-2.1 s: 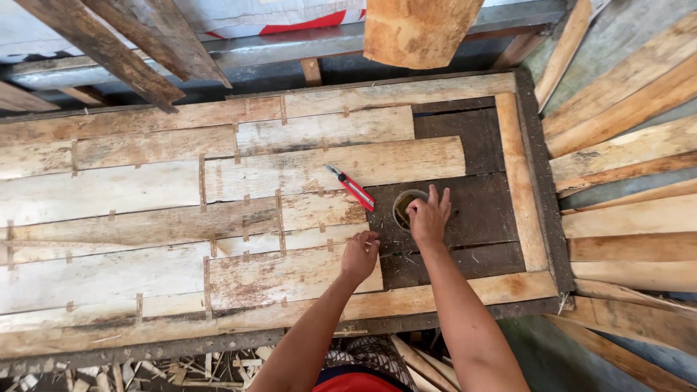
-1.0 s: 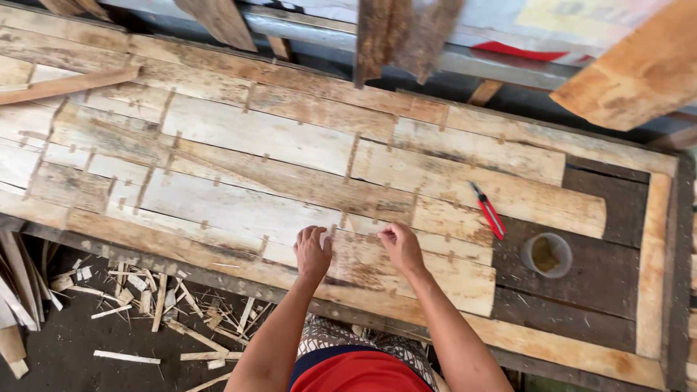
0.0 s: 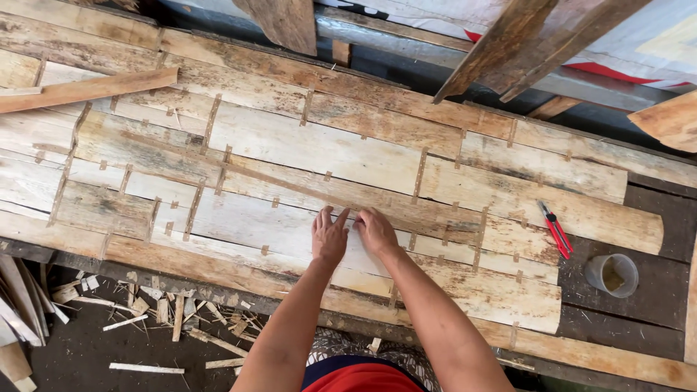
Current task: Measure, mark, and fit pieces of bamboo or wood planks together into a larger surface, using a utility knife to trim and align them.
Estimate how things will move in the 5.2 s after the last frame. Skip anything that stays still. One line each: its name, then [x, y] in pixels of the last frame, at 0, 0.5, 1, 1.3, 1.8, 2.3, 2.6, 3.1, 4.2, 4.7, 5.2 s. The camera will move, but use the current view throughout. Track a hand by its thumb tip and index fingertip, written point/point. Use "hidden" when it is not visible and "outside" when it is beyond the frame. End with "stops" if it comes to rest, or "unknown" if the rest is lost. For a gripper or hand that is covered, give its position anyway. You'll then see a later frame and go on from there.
left hand: [346, 230]/[346, 207] [345, 230]/[346, 207] [345, 229]/[345, 206] [345, 230]/[345, 206] [346, 229]/[346, 206] [346, 228]/[346, 205] [346, 226]/[346, 204] [346, 228]/[348, 206] [362, 241]/[357, 211] [367, 244]/[361, 219] [472, 288]/[468, 266]
right hand: [354, 224]/[359, 222] [354, 218]/[358, 216] [356, 217]/[359, 216] [355, 218]/[363, 210] [353, 219]/[364, 212] [359, 232]/[361, 210] [358, 243]/[358, 214] [363, 246]/[356, 218] [377, 261]/[386, 234] [453, 282]/[473, 263] [555, 287]/[571, 274]

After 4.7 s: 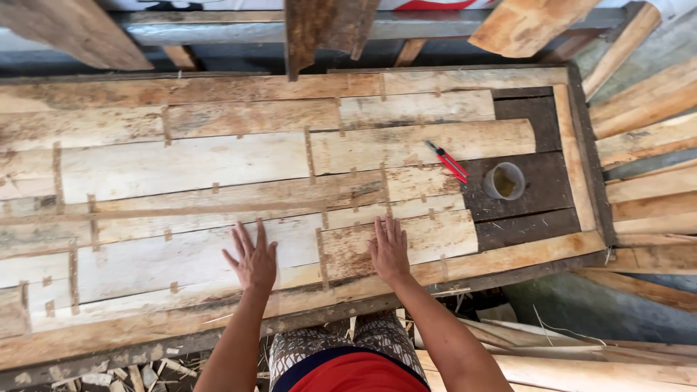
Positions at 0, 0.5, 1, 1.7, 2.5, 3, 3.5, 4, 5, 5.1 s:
red utility knife: [449, 162] [449, 162] [439, 166] [443, 186] [363, 195] [223, 242] [232, 236] stops
clear plastic cup: [504, 182] [504, 182] [504, 182] [504, 182] [428, 176] [269, 236] [272, 228] stops
left hand: [275, 242]/[261, 221] [387, 239]/[378, 221] [443, 210]/[435, 203] [455, 198]/[451, 202] [374, 210]/[370, 209] [232, 256]/[230, 256] [353, 223]/[344, 207] [418, 239]/[396, 218] [427, 241]/[405, 218] [429, 244]/[406, 221]
right hand: [368, 241]/[378, 217] [451, 208]/[459, 192] [455, 185]/[463, 165] [461, 206]/[463, 203] [434, 187]/[434, 185] [283, 238]/[287, 222] [399, 223]/[404, 204] [419, 242]/[430, 212] [444, 249]/[456, 224] [458, 260]/[469, 236]

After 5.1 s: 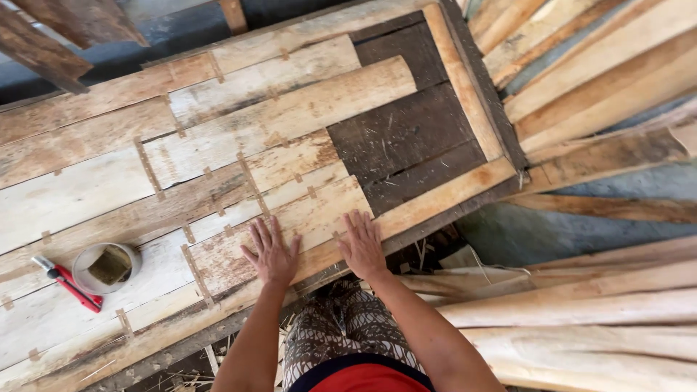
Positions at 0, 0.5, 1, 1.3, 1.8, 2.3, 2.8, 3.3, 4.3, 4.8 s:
long pale veneer strip with knots: hidden hidden [603, 358] [603, 358] [603, 358] [605, 352] [503, 205] [321, 196] [216, 207] [214, 203]
left hand: [300, 234]/[272, 214] [380, 248]/[369, 228] [523, 288]/[517, 278] [568, 302]/[563, 286] [602, 349]/[599, 339] [602, 352]/[600, 333] [518, 293]/[516, 297] [328, 207]/[332, 206] [256, 221]/[255, 217] [250, 210]/[249, 209]
right hand: [338, 242]/[346, 213] [411, 260]/[422, 242] [505, 293]/[507, 291] [541, 316]/[545, 315] [591, 363]/[605, 370] [643, 391]/[628, 391] [588, 309]/[576, 298] [441, 281]/[441, 281] [386, 225]/[388, 220] [425, 175]/[411, 173]

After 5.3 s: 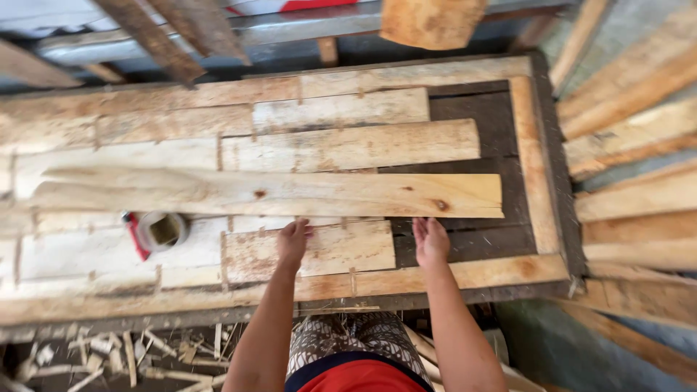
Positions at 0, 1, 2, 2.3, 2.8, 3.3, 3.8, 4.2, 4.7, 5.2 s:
red utility knife: [136, 234] [114, 240] [98, 240] [192, 210] [379, 212] [472, 204] [477, 206] [466, 204] [473, 209] [467, 202]
long pale veneer strip with knots: [265, 194] [252, 196] [252, 196] [252, 196] [252, 196] [257, 198] [259, 193] [234, 192] [236, 187] [234, 185]
left hand: [301, 221]/[308, 225] [107, 256]/[112, 263] [97, 245]/[110, 248] [184, 220]/[192, 221] [377, 227]/[377, 234] [397, 210]/[393, 184] [399, 207]/[392, 182] [422, 209]/[421, 185] [444, 198]/[440, 174] [443, 197]/[437, 173]
right hand: [434, 219]/[429, 218] [231, 229]/[231, 234] [234, 229]/[235, 234] [258, 220]/[258, 224] [386, 210]/[378, 212] [477, 200]/[487, 197] [485, 193]/[491, 195] [476, 194]/[477, 197] [482, 202]/[483, 204] [477, 194]/[483, 181]

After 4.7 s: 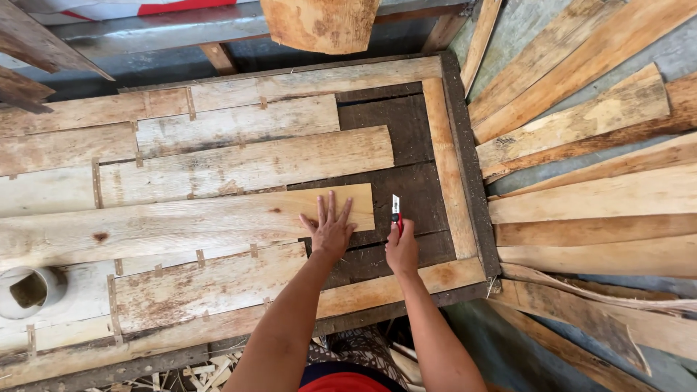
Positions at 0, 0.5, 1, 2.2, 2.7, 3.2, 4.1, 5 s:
red utility knife: [396, 221] [390, 214] [411, 211] stops
long pale veneer strip with knots: [120, 233] [117, 231] [113, 232] [106, 233] [109, 233] [123, 216] [166, 174] [186, 173]
left hand: [356, 223]/[351, 198] [354, 221]/[348, 196] [346, 228]/[347, 196] [341, 210]/[334, 188] [330, 209]/[325, 187] [311, 220]/[295, 166] [323, 153]/[317, 98] [334, 161]/[320, 102]
right hand: [393, 224]/[395, 225] [388, 216]/[393, 203] [383, 216]/[384, 205] [364, 222]/[363, 222] [359, 218]/[357, 214] [370, 187]/[371, 186] [373, 128]/[399, 124] [372, 135]/[374, 135]

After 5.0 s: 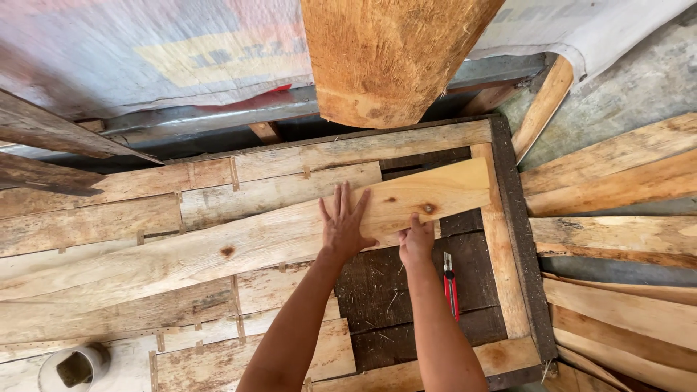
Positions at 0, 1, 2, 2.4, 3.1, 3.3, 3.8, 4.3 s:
long pale veneer strip with knots: [223, 249] [234, 221] [233, 212] [233, 211] [235, 208] [234, 208] stops
left hand: [378, 248]/[365, 187] [365, 232]/[357, 175] [358, 228]/[354, 173] [357, 225]/[353, 172] [371, 215]/[361, 172] [368, 213]/[361, 171] [378, 205]/[364, 171] [378, 197]/[360, 172]
right hand: [415, 213]/[417, 211] [420, 201]/[421, 196] [414, 200]/[454, 196] [412, 198]/[452, 194] [412, 195]/[452, 190] [411, 194]/[451, 190] [431, 183]/[461, 168] [437, 175]/[473, 161]

